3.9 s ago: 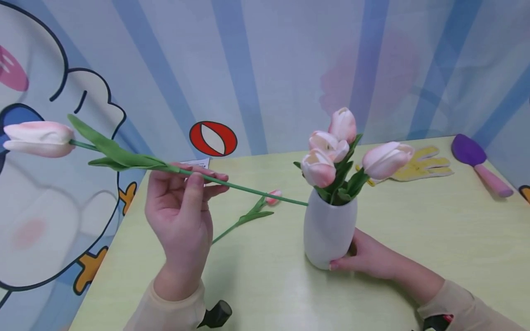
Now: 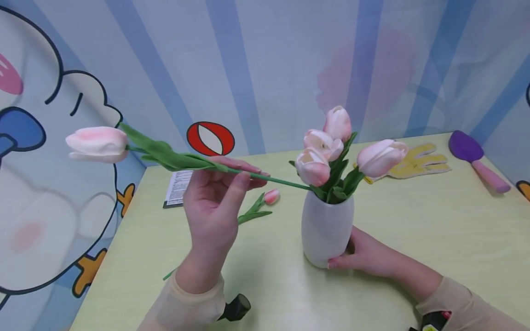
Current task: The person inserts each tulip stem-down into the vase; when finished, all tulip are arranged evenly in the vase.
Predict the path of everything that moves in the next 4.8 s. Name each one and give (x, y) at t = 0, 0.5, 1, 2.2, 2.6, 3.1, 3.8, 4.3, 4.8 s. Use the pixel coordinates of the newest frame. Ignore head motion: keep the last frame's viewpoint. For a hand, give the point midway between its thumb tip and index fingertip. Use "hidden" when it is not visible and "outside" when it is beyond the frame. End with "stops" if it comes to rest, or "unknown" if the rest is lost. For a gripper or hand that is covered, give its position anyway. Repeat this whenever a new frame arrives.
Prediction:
pale pink tulip: (178, 161) (191, 150) (202, 146) (234, 147) (248, 148) (270, 152) (280, 152) (286, 154) (290, 155)
left hand: (246, 169) (257, 168) (266, 167) (286, 175) (292, 177) (301, 181) stops

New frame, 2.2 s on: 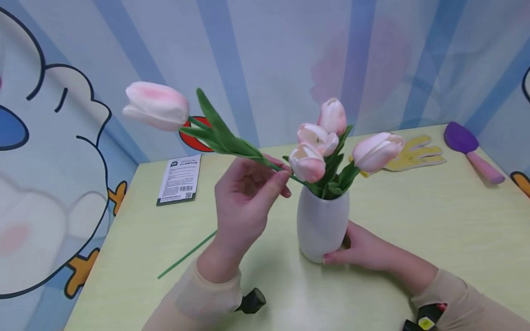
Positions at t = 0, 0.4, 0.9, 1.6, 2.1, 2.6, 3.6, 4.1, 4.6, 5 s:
pale pink tulip: (227, 143) (242, 143) (265, 147) (275, 147) (281, 149) (284, 150) (289, 148) stops
left hand: (280, 171) (286, 173) (296, 177) (299, 178) (297, 176) (298, 174) (298, 176) (302, 183) (300, 184) (288, 177)

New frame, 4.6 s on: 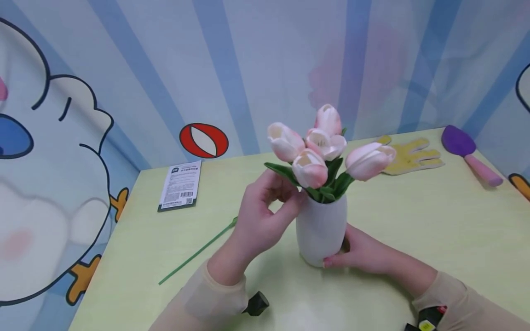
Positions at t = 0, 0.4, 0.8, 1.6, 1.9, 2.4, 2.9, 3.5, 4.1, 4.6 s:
deeper pink tulip: (231, 225) (231, 225) (231, 225) (231, 225) (231, 225) (234, 222) (233, 225) (233, 218) (231, 201) (225, 188)
left hand: (298, 188) (286, 181) (274, 193) (242, 207) (234, 213) (233, 222) (233, 224) (237, 219) (236, 204) (232, 191)

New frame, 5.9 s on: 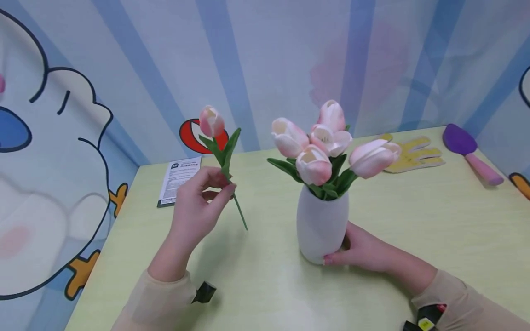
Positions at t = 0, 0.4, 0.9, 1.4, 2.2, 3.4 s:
deeper pink tulip: (226, 172) (220, 162) (209, 157) (193, 155) (133, 153) hidden
left hand: (234, 182) (233, 173) (232, 172) (226, 173) (194, 161) unknown

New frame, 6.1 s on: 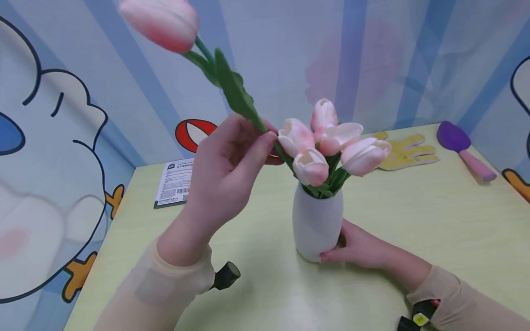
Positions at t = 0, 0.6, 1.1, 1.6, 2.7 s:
deeper pink tulip: (238, 97) (260, 122) (267, 136) (272, 153) hidden
left hand: (274, 142) (282, 156) (291, 169) (291, 169) unknown

